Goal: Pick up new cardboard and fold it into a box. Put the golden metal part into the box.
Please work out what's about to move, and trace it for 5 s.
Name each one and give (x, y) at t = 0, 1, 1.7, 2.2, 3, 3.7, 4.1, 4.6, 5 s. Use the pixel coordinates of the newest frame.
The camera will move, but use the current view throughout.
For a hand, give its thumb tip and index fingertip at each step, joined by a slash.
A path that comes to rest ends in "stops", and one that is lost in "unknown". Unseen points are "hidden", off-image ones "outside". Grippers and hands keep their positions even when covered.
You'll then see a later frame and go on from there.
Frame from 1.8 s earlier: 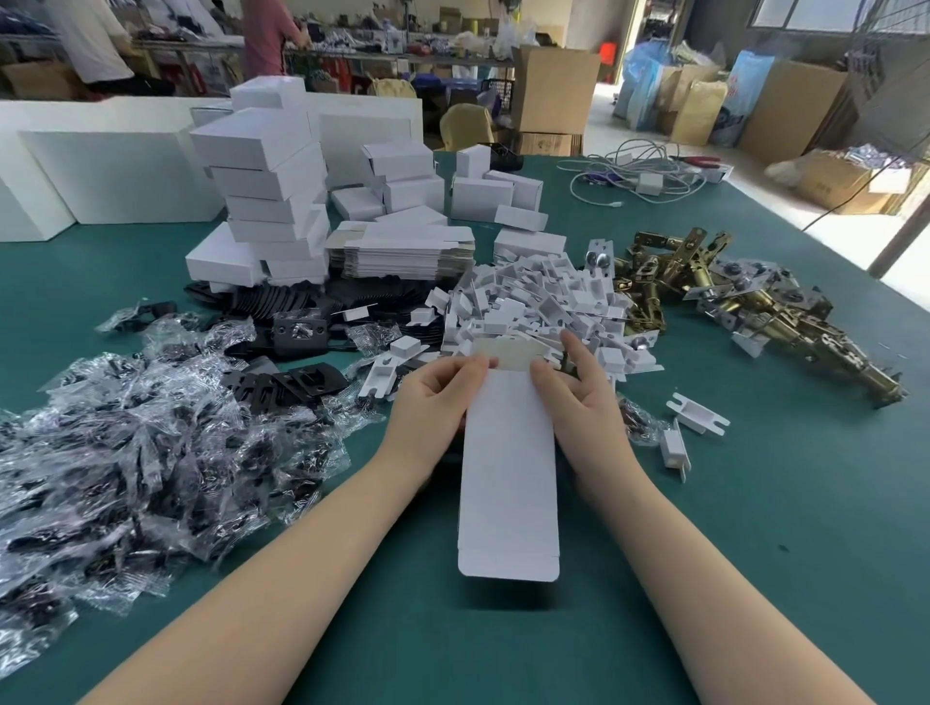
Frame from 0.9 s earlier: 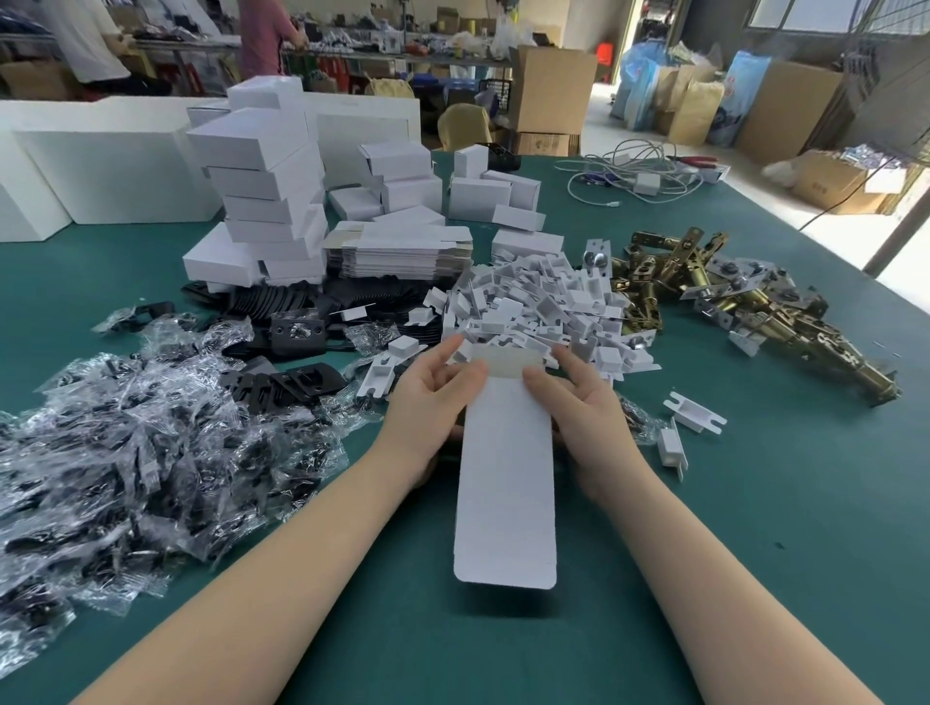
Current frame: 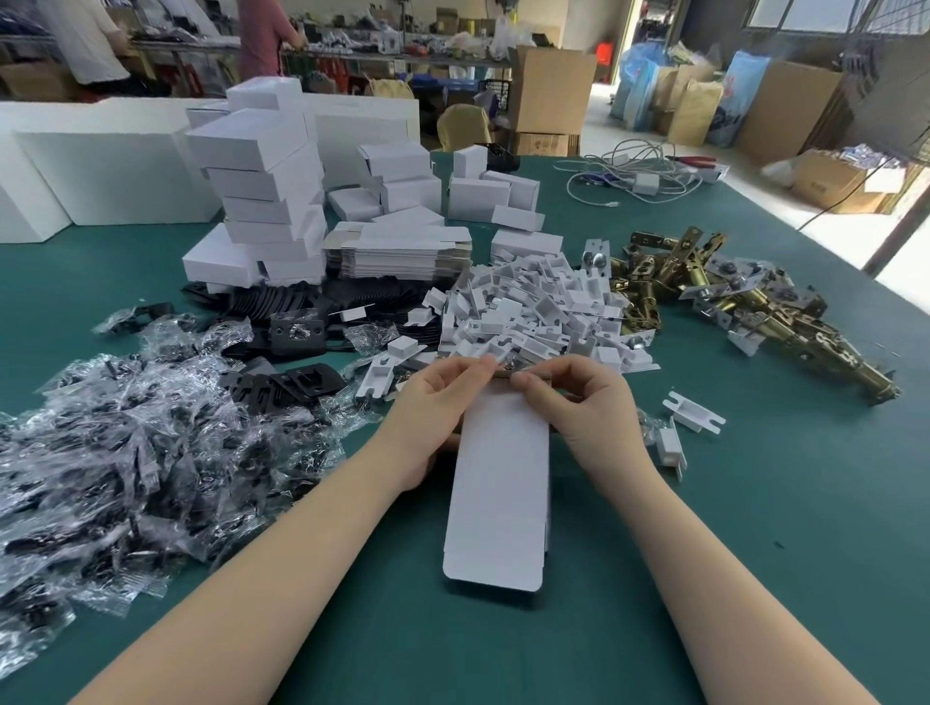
white cardboard box: (500, 480) (518, 376) (512, 374) (506, 374) (561, 394) (521, 380) (520, 377) (520, 376) (505, 367)
golden metal latch: hidden hidden hidden hidden hidden hidden (657, 311) (671, 300) (690, 274)
left hand: (495, 358)/(512, 371) (514, 430)/(500, 318) (515, 420)/(493, 310) (509, 417)/(485, 307) (536, 421)/(505, 307) (518, 411)/(501, 367) (518, 409)/(503, 361) (520, 406)/(504, 363) (503, 390)/(483, 339)
right hand: (513, 375)/(523, 383) (563, 332)/(569, 326) (550, 344)/(558, 336) (549, 351)/(545, 325) (575, 354)/(570, 362) (665, 314)/(682, 338) (640, 313)/(668, 318) (669, 299)/(695, 310) (684, 250)/(693, 242)

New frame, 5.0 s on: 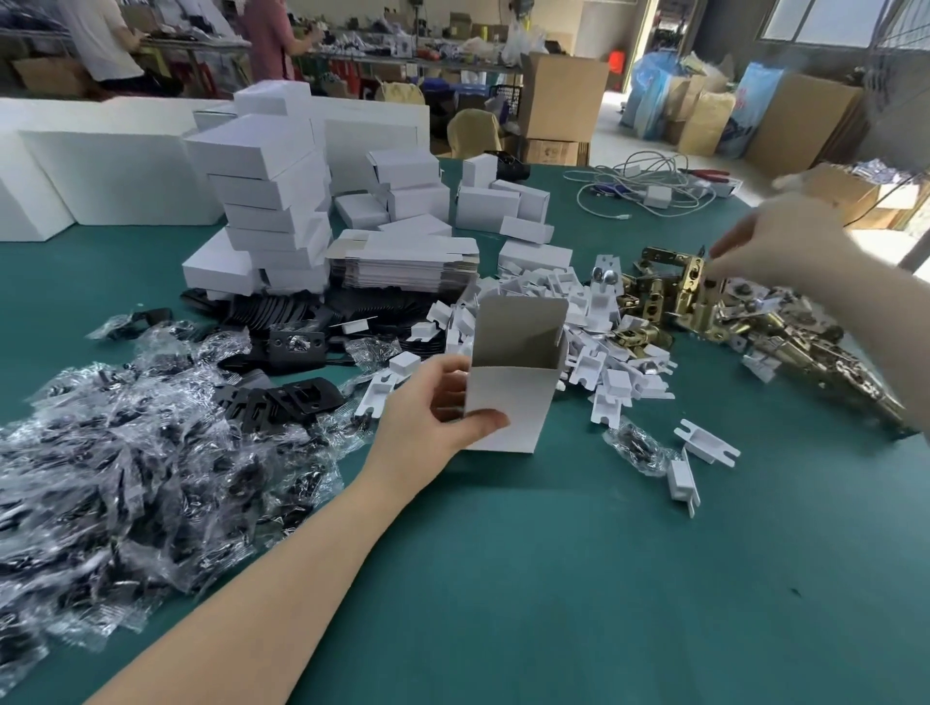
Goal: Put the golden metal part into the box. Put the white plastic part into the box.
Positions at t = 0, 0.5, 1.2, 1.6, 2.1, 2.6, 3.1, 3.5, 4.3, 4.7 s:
white cardboard box: (510, 392) (497, 390) (499, 390) (498, 394) (498, 386) (499, 386) (498, 386) (498, 386) (485, 377) (482, 375)
golden metal latch: (706, 298) (519, 260) (500, 317) (500, 335) hidden hidden hidden hidden hidden hidden
white plastic part: hidden hidden hidden hidden (604, 395) (596, 378) (604, 375) (594, 367) (520, 327) (515, 325)
left hand: (507, 417)/(488, 363) (483, 403)/(473, 366) (487, 403)/(470, 369) (487, 402)/(470, 369) (486, 402)/(472, 369) (486, 404)/(470, 371) stops
right hand: (701, 273)/(710, 265) (544, 210)/(527, 177) (495, 277)/(475, 262) (492, 303)/(479, 282) (590, 407)/(627, 413) (588, 362)/(597, 371) (600, 358)/(598, 347) (597, 360)/(599, 360) (541, 325)/(542, 324) (527, 327)/(533, 329)

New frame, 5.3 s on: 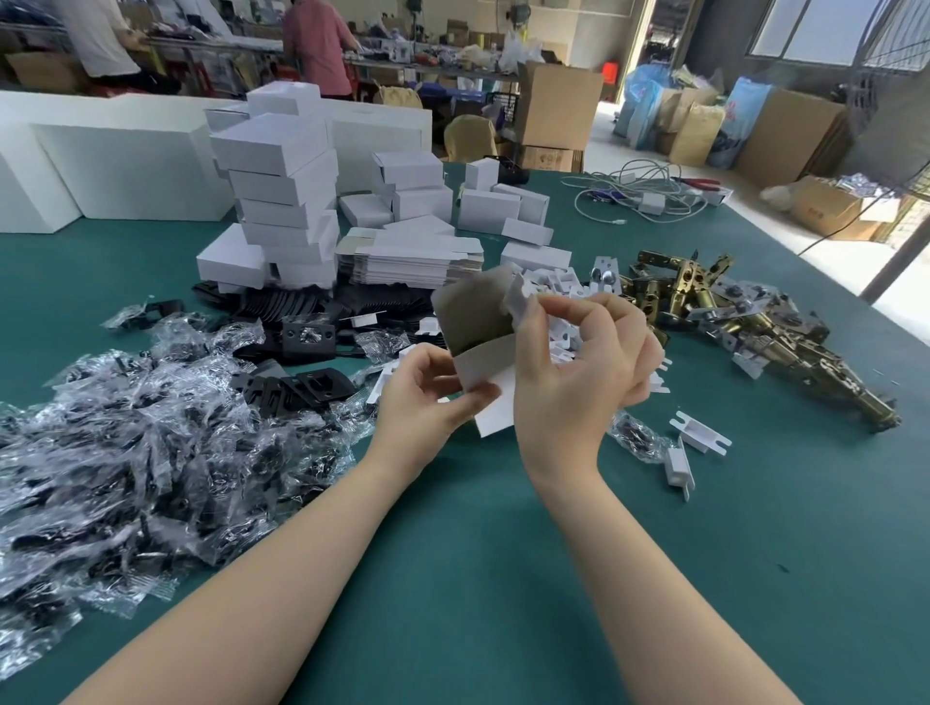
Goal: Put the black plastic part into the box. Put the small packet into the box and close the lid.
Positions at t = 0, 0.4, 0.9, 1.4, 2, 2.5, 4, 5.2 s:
white cardboard box: (485, 358) (503, 369) (508, 371) (508, 371) (508, 369) (508, 370) (491, 374) (507, 385)
black plastic plate: hidden hidden hidden (312, 331) (349, 254) (413, 286) (525, 314) hidden
left hand: (497, 392)/(465, 370) (511, 400)/(484, 376) (477, 370)/(481, 311) (310, 353)/(304, 315) (351, 237)/(352, 242) (409, 302)/(416, 268) (513, 322)/(526, 315) (476, 334)/(497, 342)
right hand: (534, 300)/(535, 306) (545, 339)/(544, 342) (498, 397)/(517, 367) (496, 388)/(519, 371) (499, 382)/(520, 370) (498, 385)/(516, 373) (517, 384)/(525, 355) (548, 339)/(538, 325)

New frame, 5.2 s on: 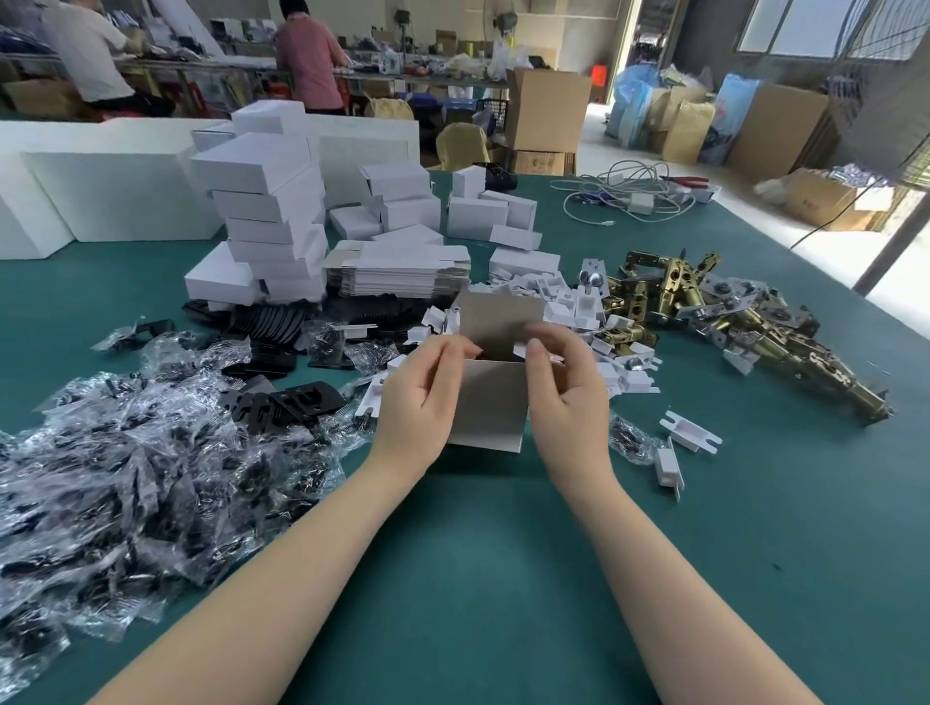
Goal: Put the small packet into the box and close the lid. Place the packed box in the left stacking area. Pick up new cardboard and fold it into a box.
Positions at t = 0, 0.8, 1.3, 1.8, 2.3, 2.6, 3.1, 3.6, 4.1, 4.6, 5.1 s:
white cardboard box: (491, 392) (491, 397) (491, 398) (492, 402) (478, 378) (480, 359) (1, 74) (208, 248) (199, 247) stops
white cardboard box: hidden hidden hidden hidden hidden hidden hidden hidden (389, 247) (404, 253) (485, 201)
left hand: (459, 343)/(481, 350) (468, 353)/(477, 337) (473, 353)/(478, 344) (480, 373)/(478, 344) (485, 406)/(462, 366) (483, 398)/(458, 350) (26, 117)/(22, 112) (181, 238)/(179, 251) (84, 176)/(71, 169) (373, 273)/(388, 262) (447, 242)/(453, 233)
right hand: (531, 345)/(520, 331) (513, 357)/(519, 339) (516, 354)/(522, 344) (508, 378)/(520, 341) (486, 421)/(508, 366) (511, 386)/(512, 369) (500, 394)/(493, 389) (507, 398)/(500, 392) (505, 402)/(498, 397) (502, 405)/(495, 400) (516, 377)/(509, 372)

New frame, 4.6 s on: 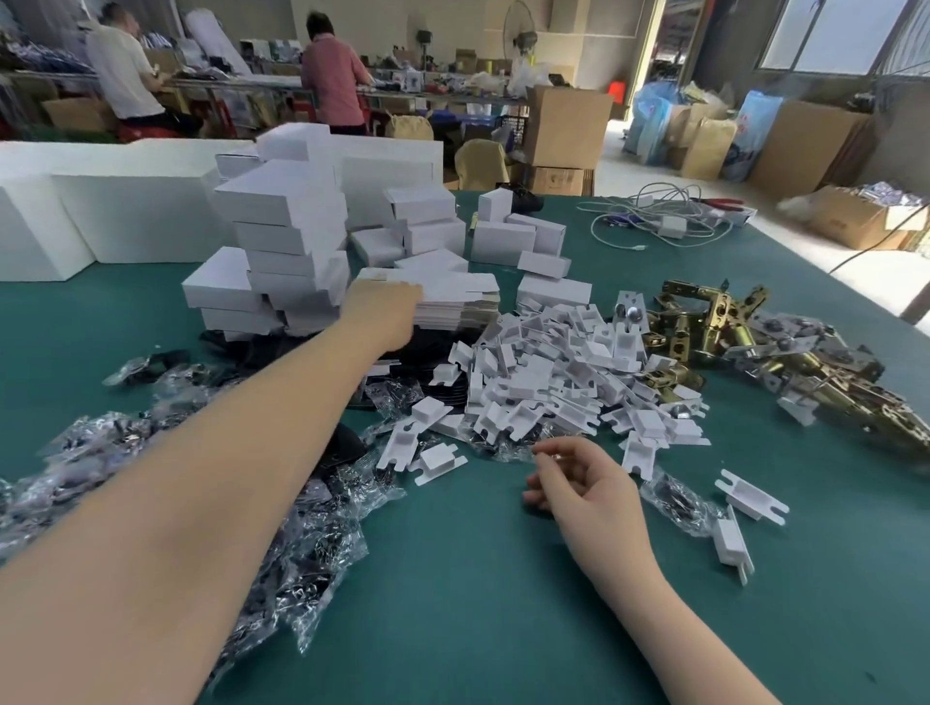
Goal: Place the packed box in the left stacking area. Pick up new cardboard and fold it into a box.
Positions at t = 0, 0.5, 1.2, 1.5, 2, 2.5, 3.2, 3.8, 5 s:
white cardboard box: (432, 285) (532, 243) (529, 411) (517, 405) (520, 421) (544, 391) (539, 379) (563, 413) (539, 471)
left hand: (398, 306)/(414, 293) (485, 284)/(491, 274) (487, 425)/(488, 387) (479, 413)/(480, 382) (498, 415)/(521, 397) (528, 477)/(510, 388) (505, 436)/(515, 403) (528, 469)/(528, 377) (518, 429)/(510, 466)
right hand: (539, 460)/(532, 456) (557, 432)/(548, 425) (580, 438)/(591, 402) (579, 451)/(562, 408) (487, 521)/(517, 411) (560, 451)/(591, 392) (531, 468)/(545, 416) (584, 443)/(571, 404) (596, 424)/(597, 480)

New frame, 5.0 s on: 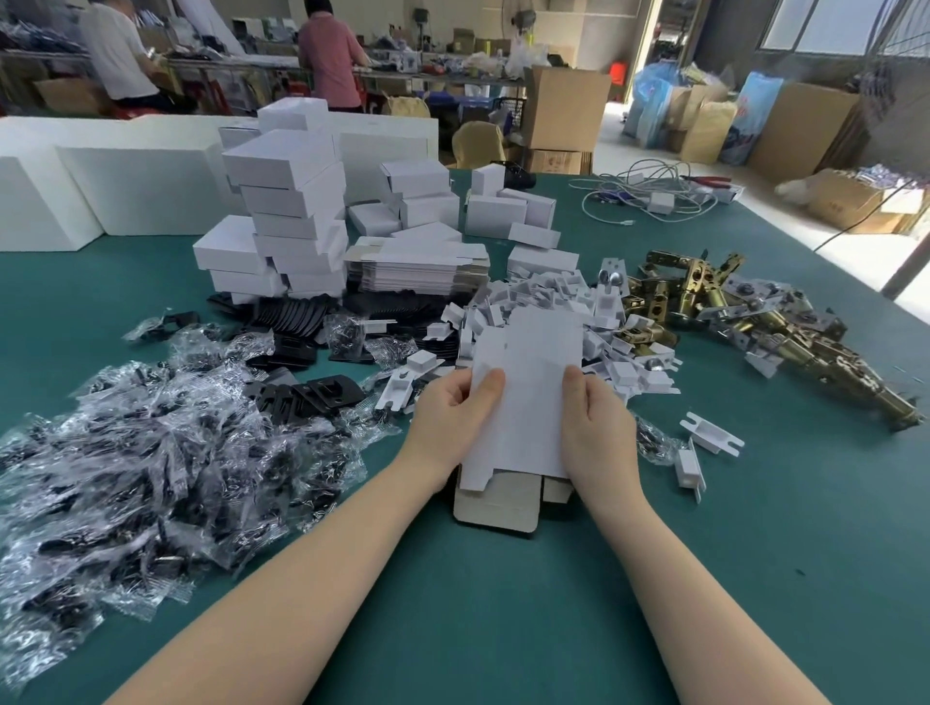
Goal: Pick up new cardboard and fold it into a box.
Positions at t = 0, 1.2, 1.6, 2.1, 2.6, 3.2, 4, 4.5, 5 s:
white cardboard box: (520, 407) (511, 364) (517, 353) (509, 367) (518, 360) (522, 373) (509, 368) (512, 369) (523, 365)
left hand: (501, 369)/(495, 405) (466, 359)/(469, 349) (522, 386)/(469, 320) (482, 367)/(461, 326) (493, 385)/(502, 345) (513, 402)/(495, 380) (490, 377)/(490, 358) (500, 403)/(495, 382) (509, 388)/(512, 383)
right hand: (571, 367)/(571, 415) (545, 375)/(540, 397) (528, 388)/(545, 352) (524, 383)/(538, 341) (561, 383)/(552, 345) (532, 403)/(542, 377) (531, 423)/(517, 402) (531, 431)/(515, 413) (544, 376)/(544, 370)

